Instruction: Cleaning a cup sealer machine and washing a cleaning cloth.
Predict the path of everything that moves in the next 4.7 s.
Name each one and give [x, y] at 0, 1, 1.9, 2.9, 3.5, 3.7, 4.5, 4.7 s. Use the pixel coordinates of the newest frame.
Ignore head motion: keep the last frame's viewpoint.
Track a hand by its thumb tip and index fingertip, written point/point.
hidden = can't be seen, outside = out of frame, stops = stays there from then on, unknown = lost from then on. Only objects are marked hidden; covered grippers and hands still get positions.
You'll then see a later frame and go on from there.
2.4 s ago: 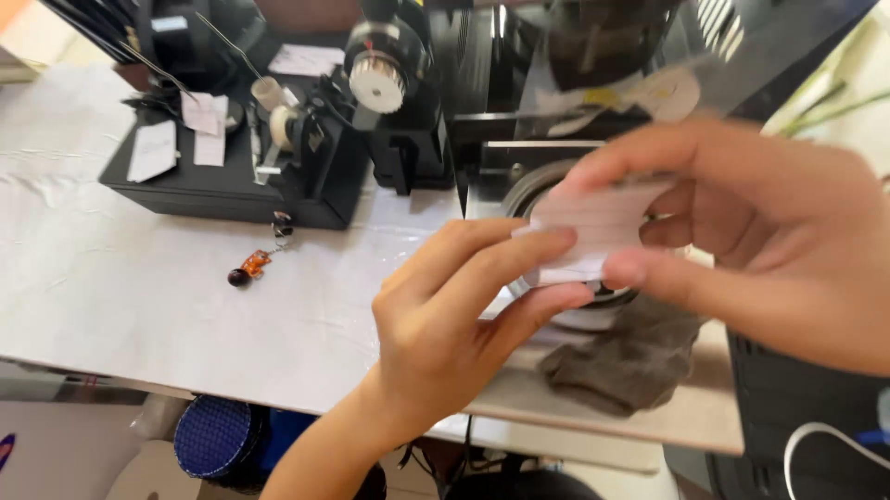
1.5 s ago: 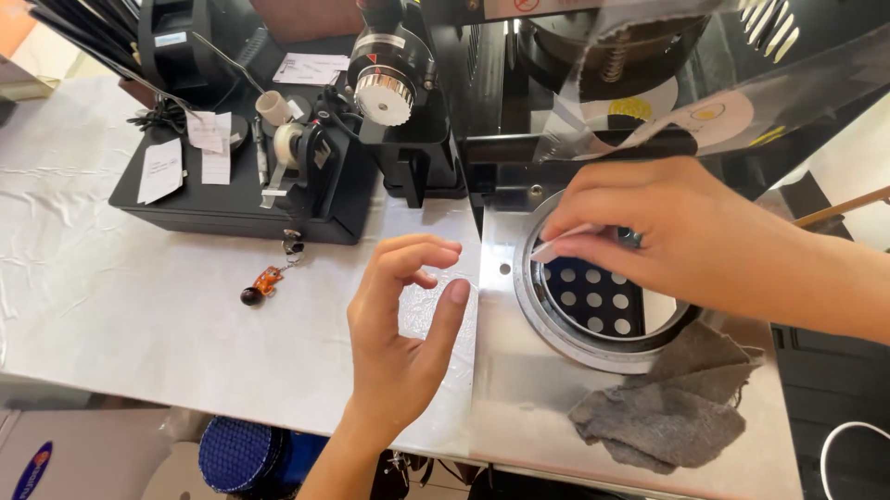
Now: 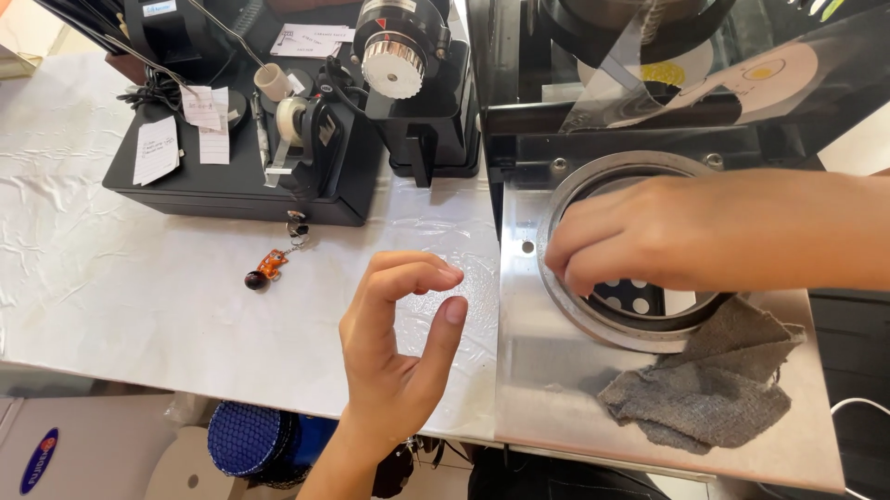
folded white paper: hidden [601, 301] [708, 263] outside hidden hidden outside outside
left hand: [459, 297]/[443, 278] [474, 301]/[459, 281] [608, 405]/[615, 379] outside unknown
right hand: [653, 293]/[591, 288] [644, 309]/[637, 301] [747, 271]/[752, 273] outside outside unknown

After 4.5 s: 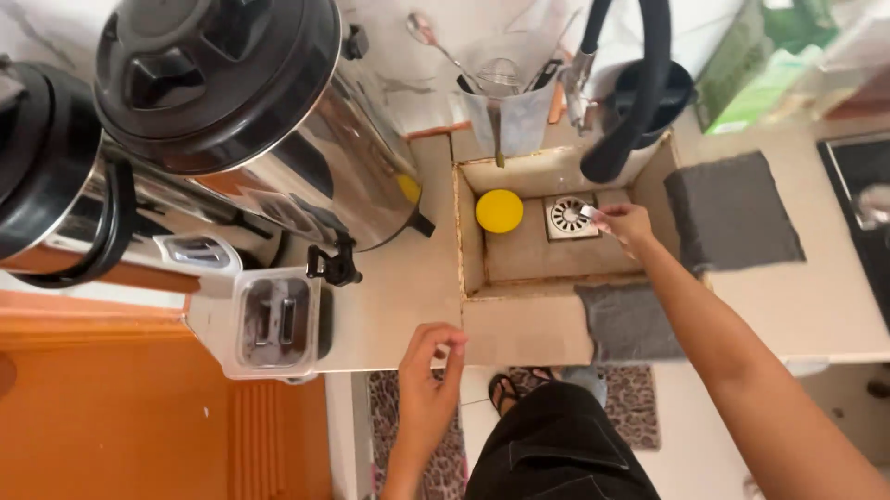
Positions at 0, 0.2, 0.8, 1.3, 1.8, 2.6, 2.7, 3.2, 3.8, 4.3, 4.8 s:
folded white paper: [595, 217] [591, 220] [402, 459] outside outside hidden hidden hidden hidden hidden hidden
left hand: [461, 354]/[463, 351] [484, 316]/[486, 312] outside outside outside unknown
right hand: [598, 224]/[600, 221] [589, 219]/[592, 219] [418, 453]/[403, 457] outside outside unknown

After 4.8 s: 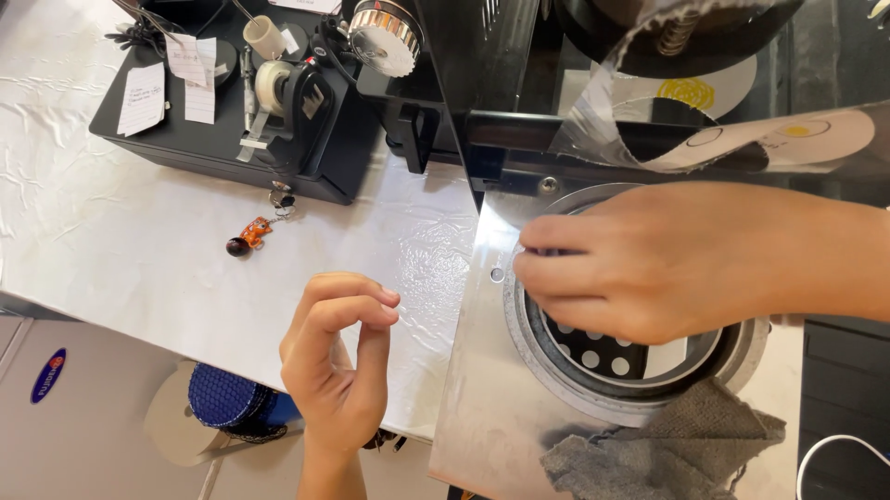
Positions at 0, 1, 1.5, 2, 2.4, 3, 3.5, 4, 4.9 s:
folded white paper: hidden hidden [675, 254] [667, 350] [666, 324] [644, 363] [605, 302] [638, 269] [644, 300]
left hand: [379, 313]/[384, 316] [381, 313]/[381, 319] [385, 307]/[384, 312] [389, 305]/[387, 312] [460, 300]/[489, 293] [652, 374]/[660, 336] [574, 282]/[554, 264] [584, 276]/[569, 206] [621, 353]/[613, 295]
right hand: [599, 288]/[573, 277] [733, 271]/[639, 213] [750, 341]/[690, 274] [689, 331]/[678, 327] [680, 279]/[665, 296] [677, 291]/[639, 302] [690, 314]/[615, 224] [687, 365]/[675, 201] [684, 305]/[671, 273]

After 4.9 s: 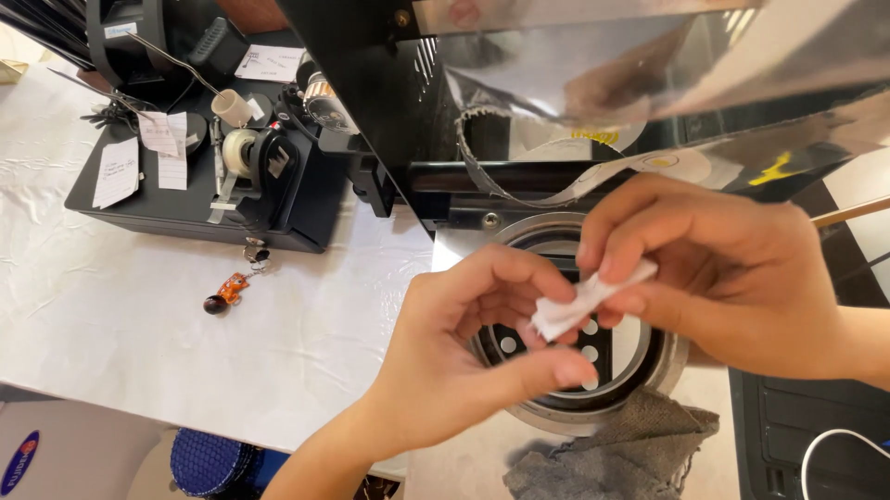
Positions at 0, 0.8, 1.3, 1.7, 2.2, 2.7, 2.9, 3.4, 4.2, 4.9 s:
folded white paper: [587, 299] [636, 249] [604, 254] [616, 261] [609, 259] hidden hidden hidden hidden hidden
left hand: [571, 348]/[558, 297] [545, 336]/[545, 302] [544, 329]/[548, 302] [536, 329]/[540, 303] [529, 329]/[535, 307] [521, 334]/[533, 317] [522, 333]/[534, 315] [538, 335]/[547, 316] [561, 323]/[568, 301] [534, 329]/[540, 308]
right hand: [624, 300]/[607, 273] [683, 258]/[635, 244] [677, 301]/[621, 252] [657, 296]/[618, 258] [638, 305]/[614, 258] [644, 284]/[618, 253] [669, 303]/[619, 260] [665, 308]/[622, 262] [659, 297]/[611, 247] [677, 308]/[633, 259]

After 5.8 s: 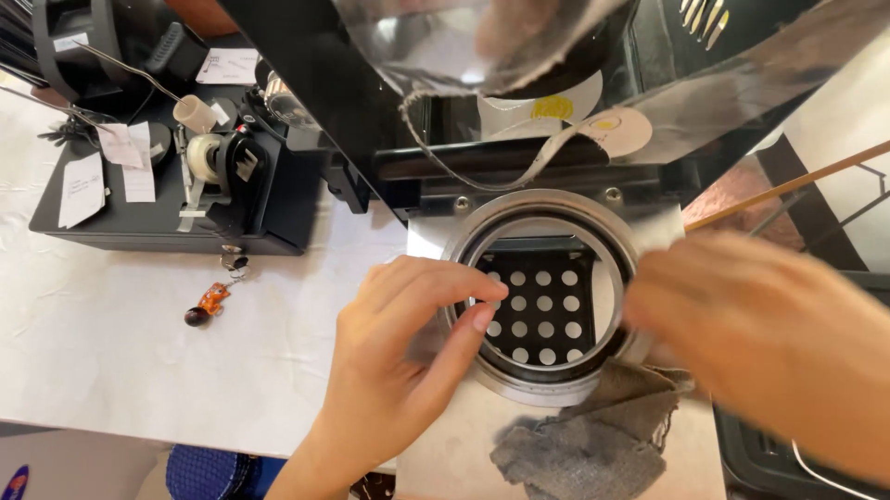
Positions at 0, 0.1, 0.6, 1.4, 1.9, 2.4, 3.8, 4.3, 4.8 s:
folded white paper: hidden hidden [618, 257] [608, 245] [601, 237] [622, 311] [616, 231] [597, 358] [662, 275]
left hand: [484, 309]/[489, 289] [482, 316]/[487, 299] [470, 313]/[473, 296] [499, 309]/[506, 289] [486, 318]/[490, 301] [469, 311]/[475, 294] [430, 308]/[436, 291] [424, 309]/[429, 292] [430, 304]/[434, 290]
right hand: [680, 353]/[640, 308] [672, 313]/[631, 275] [692, 322]/[638, 289] [635, 281]/[603, 210] [605, 238]/[605, 191] [643, 340]/[621, 277] [672, 279]/[605, 262] [641, 350]/[627, 311] [698, 252]/[717, 225]

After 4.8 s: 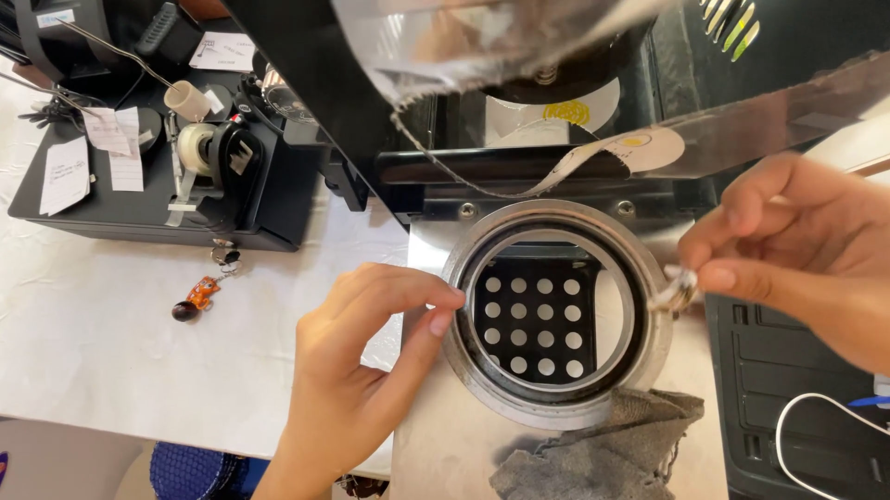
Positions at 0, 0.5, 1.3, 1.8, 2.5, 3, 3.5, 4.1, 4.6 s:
folded white paper: [676, 287] [671, 281] [652, 351] [598, 385] [646, 316] [629, 260] [633, 293] [626, 282] hidden
left hand: [439, 314]/[445, 301] [438, 318]/[442, 300] [445, 315]/[447, 299] [445, 320]/[448, 303] [409, 329]/[410, 311] [418, 330]/[419, 314] stops
right hand: [714, 266]/[737, 240] [722, 267]/[741, 245] [676, 355]/[665, 335] [638, 401]/[619, 370] [682, 319]/[649, 308] [667, 279]/[649, 259] [655, 318]/[651, 293] [663, 299]/[640, 278] [697, 326]/[645, 288]

